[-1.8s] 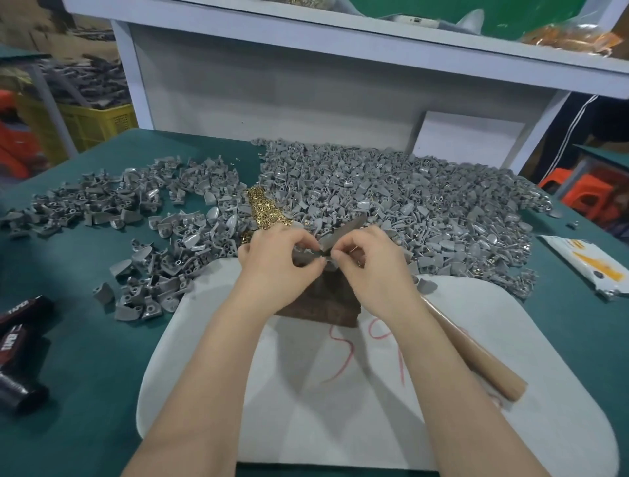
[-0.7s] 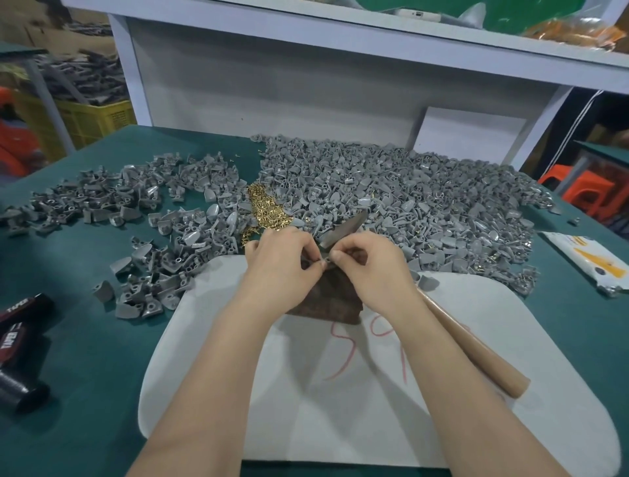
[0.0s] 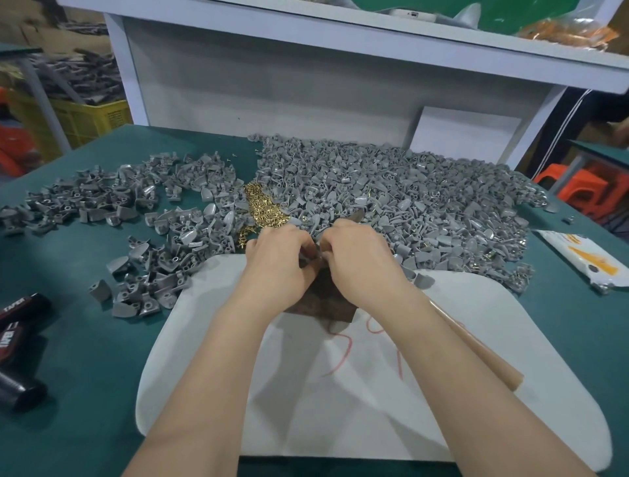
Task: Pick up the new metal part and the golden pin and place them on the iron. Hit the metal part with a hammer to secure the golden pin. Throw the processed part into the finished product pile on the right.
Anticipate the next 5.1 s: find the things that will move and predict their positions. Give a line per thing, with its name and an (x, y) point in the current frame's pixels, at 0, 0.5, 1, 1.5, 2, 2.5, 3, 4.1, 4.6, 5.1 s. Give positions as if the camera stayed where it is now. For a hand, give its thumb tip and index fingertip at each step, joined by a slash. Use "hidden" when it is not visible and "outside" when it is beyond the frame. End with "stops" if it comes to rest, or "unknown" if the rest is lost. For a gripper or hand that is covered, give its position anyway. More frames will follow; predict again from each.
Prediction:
hammer with wooden handle: (432, 306) (432, 306) (410, 272) (441, 295) (432, 267) (405, 283) (425, 306) stops
small gray metal part: (319, 256) (319, 254) (320, 255) (318, 256) (317, 256) (319, 253) (359, 177) hidden hidden hidden
small gray metal part: hidden hidden hidden hidden hidden hidden hidden (279, 206) (205, 196) (213, 201)
left hand: (318, 252)/(316, 254) (318, 253)/(314, 256) (314, 250)/(311, 254) (313, 252)/(309, 257) (313, 253)/(311, 263) (311, 246)/(312, 253) (274, 206)/(273, 194) (275, 209)/(279, 200) (209, 199)/(205, 194) (216, 203)/(214, 197)
right hand: (328, 242)/(319, 241) (327, 245)/(320, 247) (376, 260)/(388, 262) (379, 275)/(351, 229) (394, 258)/(376, 200) (371, 263)/(364, 245) (353, 178)/(360, 161) (285, 220)/(272, 206) (265, 229)/(263, 225) (268, 234)/(270, 230)

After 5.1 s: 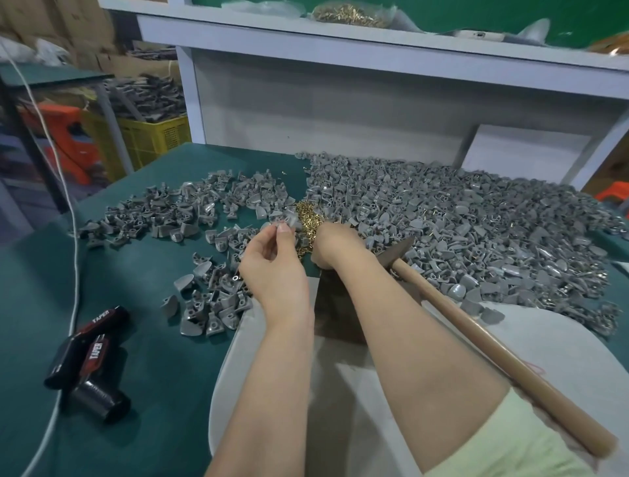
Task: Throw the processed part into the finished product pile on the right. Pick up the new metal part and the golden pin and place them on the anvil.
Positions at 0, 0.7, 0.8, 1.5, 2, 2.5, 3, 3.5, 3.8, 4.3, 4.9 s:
small gray metal part: (278, 224) (356, 252) (381, 275) (381, 285) stops
tiny golden pin: hidden (374, 224) (397, 251) (383, 281) (384, 282) (385, 281) (385, 281) (385, 281) (385, 281) (383, 280) hidden
left hand: (281, 226)/(279, 220) (355, 247)/(364, 245) (369, 261)/(375, 263) (378, 277)/(380, 276) stops
right hand: (321, 255)/(323, 250) (379, 222)/(376, 221) (399, 246)/(400, 243) (382, 281)/(384, 281) (386, 281)/(386, 282) (386, 281)/(386, 282) (386, 280)/(384, 282) (386, 276)/(384, 279) (389, 278)/(379, 277) (386, 276)/(383, 271) (391, 278)/(388, 280)

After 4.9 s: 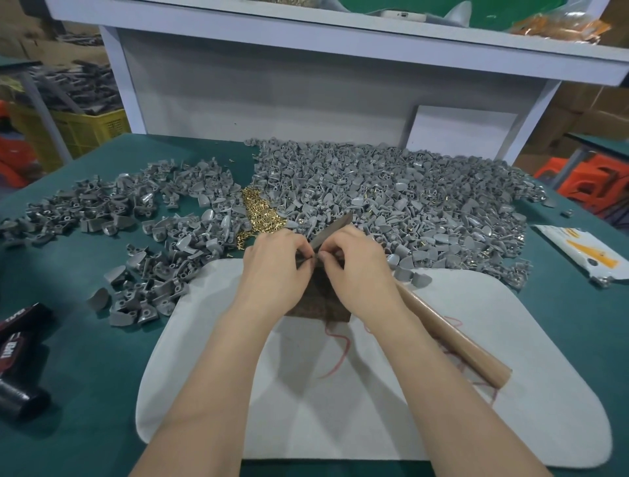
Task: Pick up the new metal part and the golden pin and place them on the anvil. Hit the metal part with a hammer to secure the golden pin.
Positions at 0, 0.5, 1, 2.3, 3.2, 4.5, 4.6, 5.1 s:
hammer with wooden handle: (418, 307) (418, 307) (410, 279) (364, 257) (358, 261) (432, 307) (428, 293) (426, 305)
right hand: (325, 252)/(323, 255) (324, 251)/(321, 253) (366, 266)/(378, 266) (317, 248)/(314, 249) (320, 245)/(315, 245) (380, 283)/(342, 240) (388, 269)/(360, 223) (379, 285)/(344, 244)

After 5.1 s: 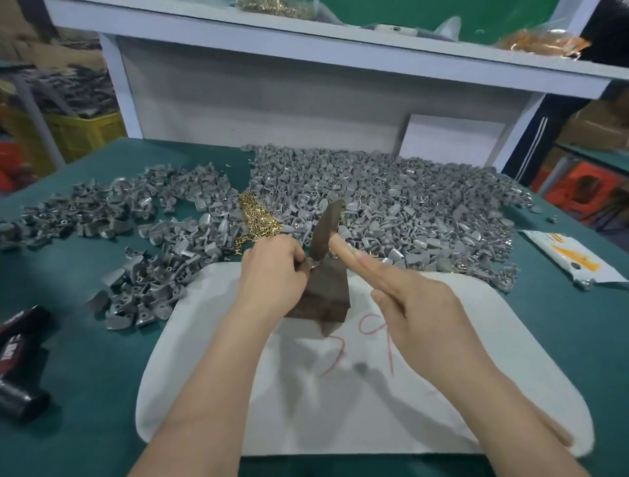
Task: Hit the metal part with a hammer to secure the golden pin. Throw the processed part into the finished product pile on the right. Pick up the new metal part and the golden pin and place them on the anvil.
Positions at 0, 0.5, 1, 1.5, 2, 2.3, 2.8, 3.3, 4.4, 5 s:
hammer with wooden handle: (418, 305) (397, 291) (410, 309) stops
small gray metal part: (313, 264) (312, 259) (341, 186) hidden hidden hidden hidden hidden hidden hidden
small gray metal part: hidden hidden hidden (195, 215) (252, 205) (219, 207) (201, 213) (225, 202) (212, 217) (214, 203)
left hand: (305, 260)/(305, 269) (300, 251)/(305, 259) (277, 221)/(274, 207) (206, 218)/(195, 200) (247, 198)/(259, 204) (217, 214)/(215, 203) (206, 213)/(201, 207) (232, 199)/(229, 197) (219, 214)/(202, 208) (210, 202)/(212, 197)
right hand: (374, 288)/(340, 248) (355, 262)/(355, 250) (333, 191)/(336, 171) (202, 235)/(204, 249) (265, 213)/(260, 208) (255, 208)/(241, 193) (231, 240)/(236, 235) (232, 230)/(235, 233) (222, 237)/(228, 246) (240, 235)/(243, 237)

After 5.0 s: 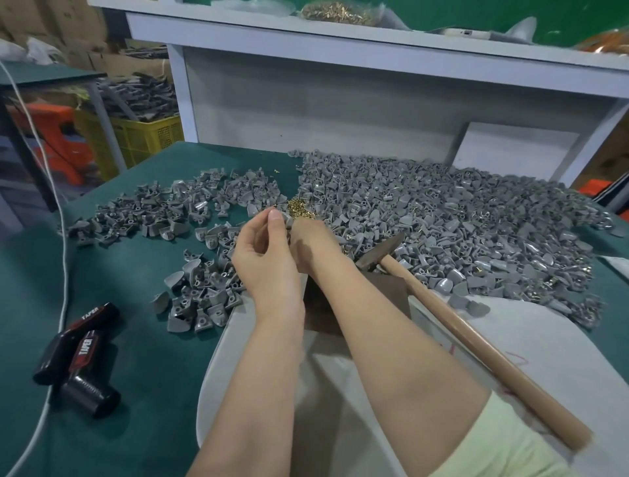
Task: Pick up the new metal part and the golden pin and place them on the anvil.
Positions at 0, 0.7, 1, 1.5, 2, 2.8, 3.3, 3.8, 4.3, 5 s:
small gray metal part: (276, 213) (365, 269) (352, 277) (359, 274) stops
tiny golden pin: hidden (390, 251) (371, 260) (361, 270) stops
left hand: (272, 211)/(276, 207) (370, 265)/(358, 269) (357, 274)/(357, 267) (357, 272)/(363, 271) (352, 275)/(355, 275) (357, 274)/(357, 277) (357, 273)/(358, 275) (356, 273)/(356, 273) (360, 272)/(358, 274) (355, 271)/(356, 274)
right hand: (292, 243)/(295, 245) (397, 252)/(389, 248) (374, 259)/(372, 257) (364, 271)/(358, 270) (368, 260)/(359, 254) (360, 267)/(357, 267) (364, 265)/(360, 269) (364, 264)/(361, 267) (362, 264)/(356, 268) (360, 267)/(358, 267)

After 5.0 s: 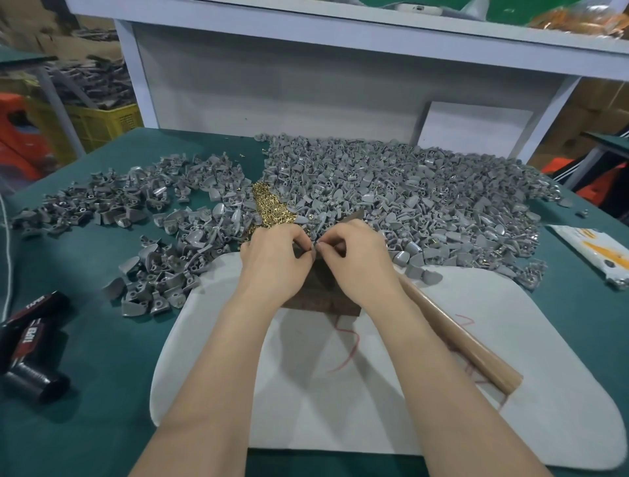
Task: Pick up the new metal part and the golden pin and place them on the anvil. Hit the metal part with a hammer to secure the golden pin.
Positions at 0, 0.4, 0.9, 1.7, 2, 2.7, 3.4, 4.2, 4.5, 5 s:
hammer with wooden handle: (427, 307) (427, 307) (427, 307) (427, 307) (407, 286) (428, 279) (366, 255) (361, 259) (361, 259) (366, 254)
right hand: (318, 243)/(317, 244) (320, 245)/(317, 246) (321, 242)/(320, 247) (341, 233)/(328, 232) (371, 263)/(378, 271) (381, 245)/(349, 200) (319, 239)/(315, 236) (323, 237)/(318, 241) (322, 237)/(318, 242) (330, 234)/(320, 234)

